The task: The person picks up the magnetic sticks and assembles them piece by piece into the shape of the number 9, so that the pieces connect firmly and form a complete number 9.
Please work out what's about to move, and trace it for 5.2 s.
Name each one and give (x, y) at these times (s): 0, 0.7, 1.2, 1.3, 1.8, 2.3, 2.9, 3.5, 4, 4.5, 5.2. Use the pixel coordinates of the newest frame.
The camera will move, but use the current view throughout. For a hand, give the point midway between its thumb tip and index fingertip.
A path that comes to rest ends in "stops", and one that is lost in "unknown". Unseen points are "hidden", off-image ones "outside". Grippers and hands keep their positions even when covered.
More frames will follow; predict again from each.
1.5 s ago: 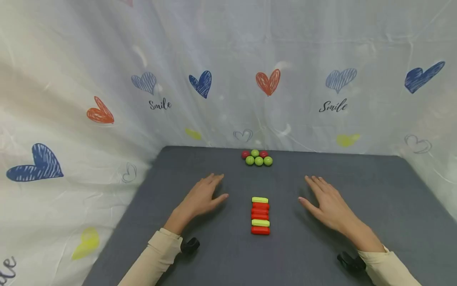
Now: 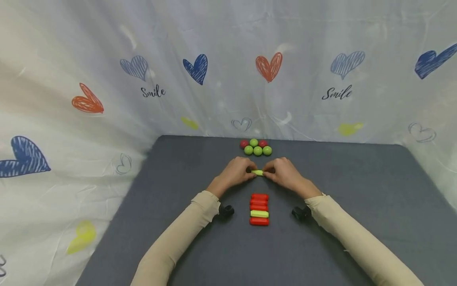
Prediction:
green magnetic ball: (267, 151) (267, 151) (274, 163) (274, 166) (270, 170) stops
green magnetic ball: (248, 150) (248, 150) (248, 150) (248, 150) (248, 150) (248, 150) (248, 151) (249, 153) (243, 162) (246, 167) (246, 167)
left hand: (256, 174) (257, 172) (256, 169) (255, 170) (256, 169) (256, 169) (247, 154) (250, 154) (242, 164) (245, 169) (245, 169)
right hand: (261, 173) (265, 151) (272, 164) (271, 167) (269, 171) stops

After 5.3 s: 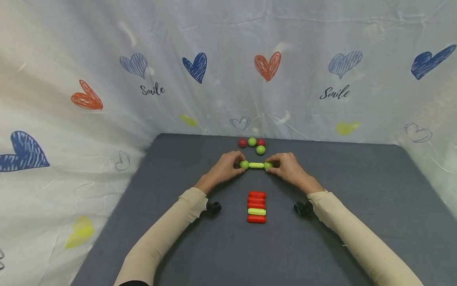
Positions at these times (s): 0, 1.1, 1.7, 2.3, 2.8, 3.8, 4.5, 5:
red magnetic stick: (257, 195) (258, 196) (257, 195) (245, 180) (240, 171) stops
left hand: (244, 166) (260, 192) (259, 195) (245, 182) (238, 173) (241, 170) stops
right hand: (264, 166) (264, 164) (264, 164) (264, 164) (263, 163) (263, 162) (261, 146) (257, 148)

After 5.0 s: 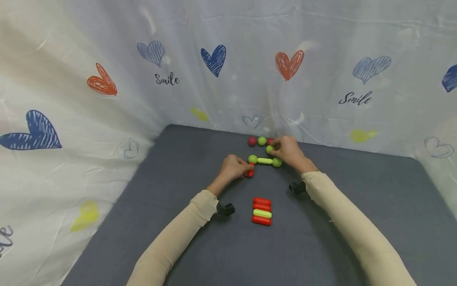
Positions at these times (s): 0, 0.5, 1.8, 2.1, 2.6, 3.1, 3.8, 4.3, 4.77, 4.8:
green magnetic ball: (270, 149) (273, 148) (252, 182) stops
red magnetic stick: (262, 201) (262, 201) (262, 201) (262, 201) (262, 201) (262, 201) (263, 200) (265, 197) (266, 184) (266, 183)
left hand: (250, 169) (250, 169) (250, 168) (251, 168) (246, 172) (251, 179) stops
right hand: (268, 149) (273, 149) (251, 183) (249, 181) (249, 180) (252, 179) (260, 201) (261, 198) (261, 186) (261, 185)

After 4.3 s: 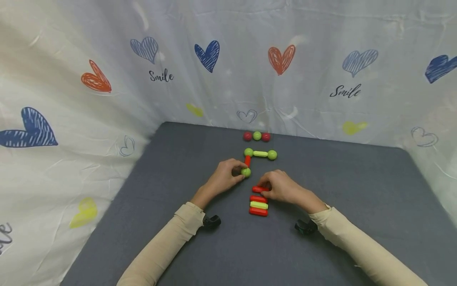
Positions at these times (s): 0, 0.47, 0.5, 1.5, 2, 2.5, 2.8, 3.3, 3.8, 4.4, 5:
red magnetic stick: (261, 190) (261, 178) stops
red magnetic stick: (258, 199) (258, 199) (258, 199) (258, 199) (258, 199) (258, 199) (258, 199) (258, 199) (257, 200) (256, 200) (274, 169)
left hand: (245, 173) (245, 174) (245, 174) (246, 175) (245, 172) (248, 150) stops
right hand: (257, 191) (257, 179) (257, 178) (255, 176) (256, 176) (256, 176) (257, 176) (256, 183) (253, 202) (254, 202) (273, 169)

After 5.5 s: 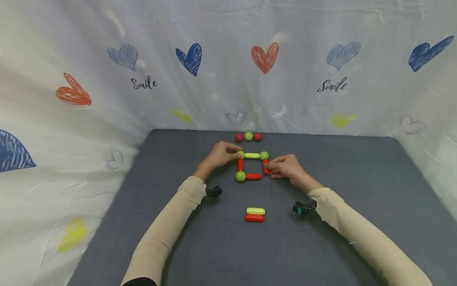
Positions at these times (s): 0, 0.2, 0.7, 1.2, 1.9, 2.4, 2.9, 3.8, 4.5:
red magnetic ball: (258, 137) (258, 137) (258, 137) (258, 137) (258, 137) (258, 137) (258, 137) (262, 138) (268, 174)
left hand: (241, 153) (241, 153) (241, 153) (238, 162) (241, 177) stops
right hand: (265, 166) (265, 166) (265, 166) (265, 166) (265, 165) (265, 164) (263, 138) (260, 139) (265, 175)

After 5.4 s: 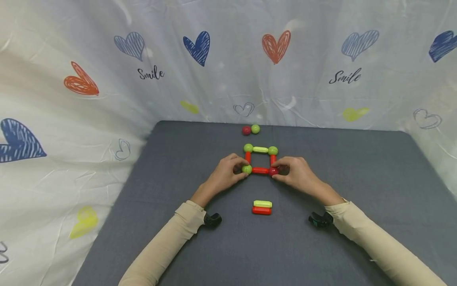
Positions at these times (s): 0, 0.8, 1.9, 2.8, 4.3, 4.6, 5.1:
yellow-green magnetic stick: (263, 203) (263, 203) (263, 203) (263, 203) (271, 194) (281, 186) (279, 184)
right hand: (271, 172) (274, 161) (271, 162) (267, 195) (268, 195) (279, 186) (277, 184)

